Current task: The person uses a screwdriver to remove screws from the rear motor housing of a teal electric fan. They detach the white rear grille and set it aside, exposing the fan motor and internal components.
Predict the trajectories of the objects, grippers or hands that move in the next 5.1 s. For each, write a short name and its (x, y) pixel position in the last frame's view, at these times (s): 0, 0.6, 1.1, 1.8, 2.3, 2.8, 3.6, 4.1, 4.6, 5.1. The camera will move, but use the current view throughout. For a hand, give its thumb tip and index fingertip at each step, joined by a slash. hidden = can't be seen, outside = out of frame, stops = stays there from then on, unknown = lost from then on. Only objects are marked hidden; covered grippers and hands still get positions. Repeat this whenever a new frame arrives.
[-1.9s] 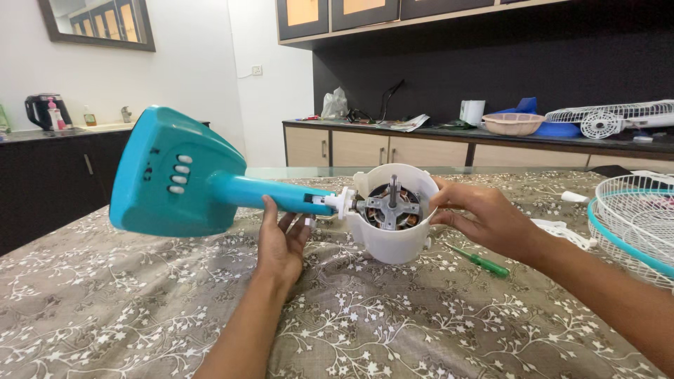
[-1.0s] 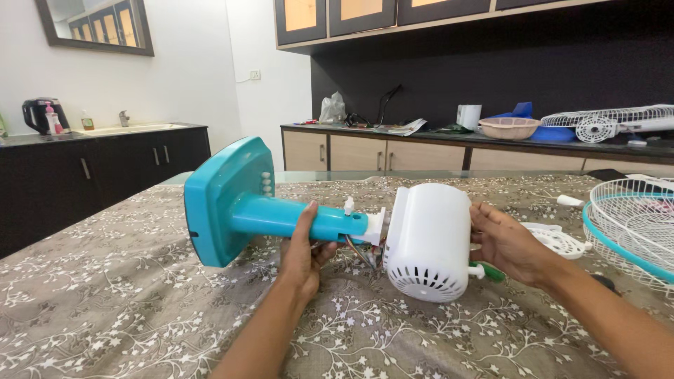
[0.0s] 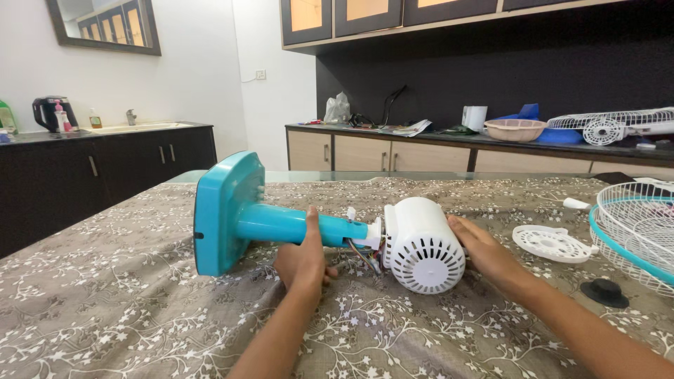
left hand: (314, 210)/(319, 246) (322, 214)/(341, 230) (326, 218)/(342, 231) stops
right hand: (454, 222)/(451, 220) (370, 221)/(375, 212) (344, 222)/(358, 218) (354, 218)/(343, 213) (346, 216)/(345, 219) (344, 224)/(347, 224) (349, 226)/(341, 214) (348, 224)/(341, 217) (354, 226)/(340, 208) (351, 212)/(344, 206)

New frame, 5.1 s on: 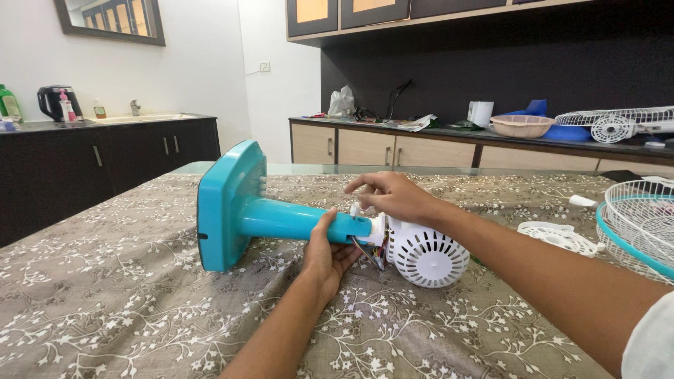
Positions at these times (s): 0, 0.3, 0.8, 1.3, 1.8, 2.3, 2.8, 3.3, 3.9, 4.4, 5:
left hand: (332, 210)/(347, 223) (332, 209)/(348, 222) (332, 209)/(347, 224) (331, 210)/(346, 224) (331, 210)/(346, 224) (332, 209)/(347, 224) (331, 210)/(347, 224) (332, 210)/(348, 224) (332, 211)/(349, 225) (335, 210)/(343, 229) (336, 208)/(357, 236)
right hand: (357, 204)/(349, 197) (358, 218)/(345, 199) (354, 201)/(352, 195) (361, 214)/(347, 205) (352, 219)/(344, 205) (355, 193)/(349, 190) (362, 212)/(345, 207) (352, 219)/(353, 203) (354, 204)/(354, 194) (361, 209)/(352, 213) (358, 213)/(350, 199)

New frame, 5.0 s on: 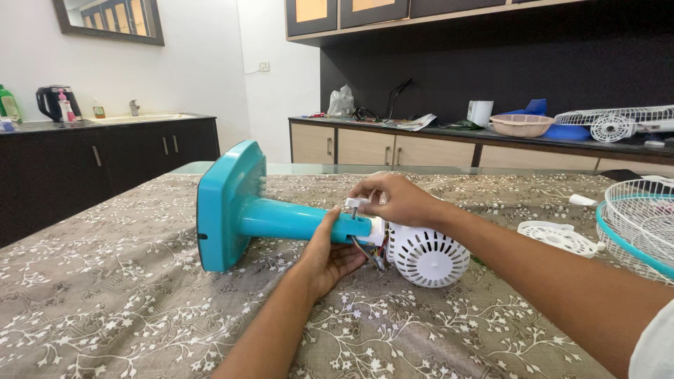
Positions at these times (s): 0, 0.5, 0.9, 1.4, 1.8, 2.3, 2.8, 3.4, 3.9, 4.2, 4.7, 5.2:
white wing knob screw: (356, 203) (371, 171) (469, 160) (505, 237) (509, 243) (515, 252) stops
green screwdriver: hidden hidden (489, 264) (489, 264) (489, 264) (508, 193) (399, 191) (390, 192) (390, 191) stops
right hand: (358, 213)/(350, 199) (372, 177)/(372, 164) (464, 170)/(470, 161) (512, 241)/(503, 232) (499, 251)/(504, 245) (498, 200)/(503, 196) (400, 185)/(403, 185) (384, 186)/(393, 188) (383, 179)/(395, 188) (381, 178)/(394, 187) (377, 181)/(389, 186) (378, 181)/(389, 185)

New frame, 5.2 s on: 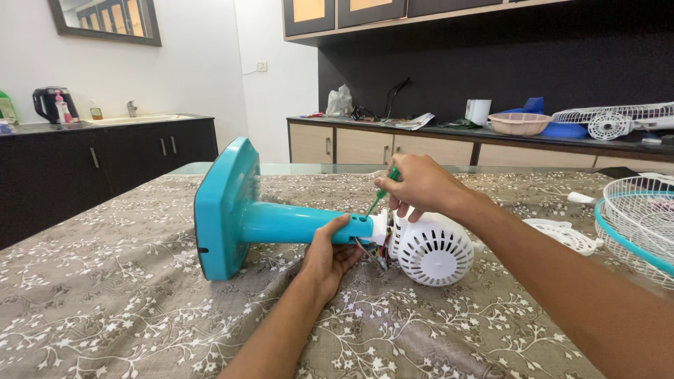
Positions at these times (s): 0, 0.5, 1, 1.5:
green screwdriver: (383, 189) (369, 188) stops
right hand: (376, 182)/(388, 185) (364, 186)/(372, 184) (372, 196)/(382, 185) (364, 191)/(378, 186)

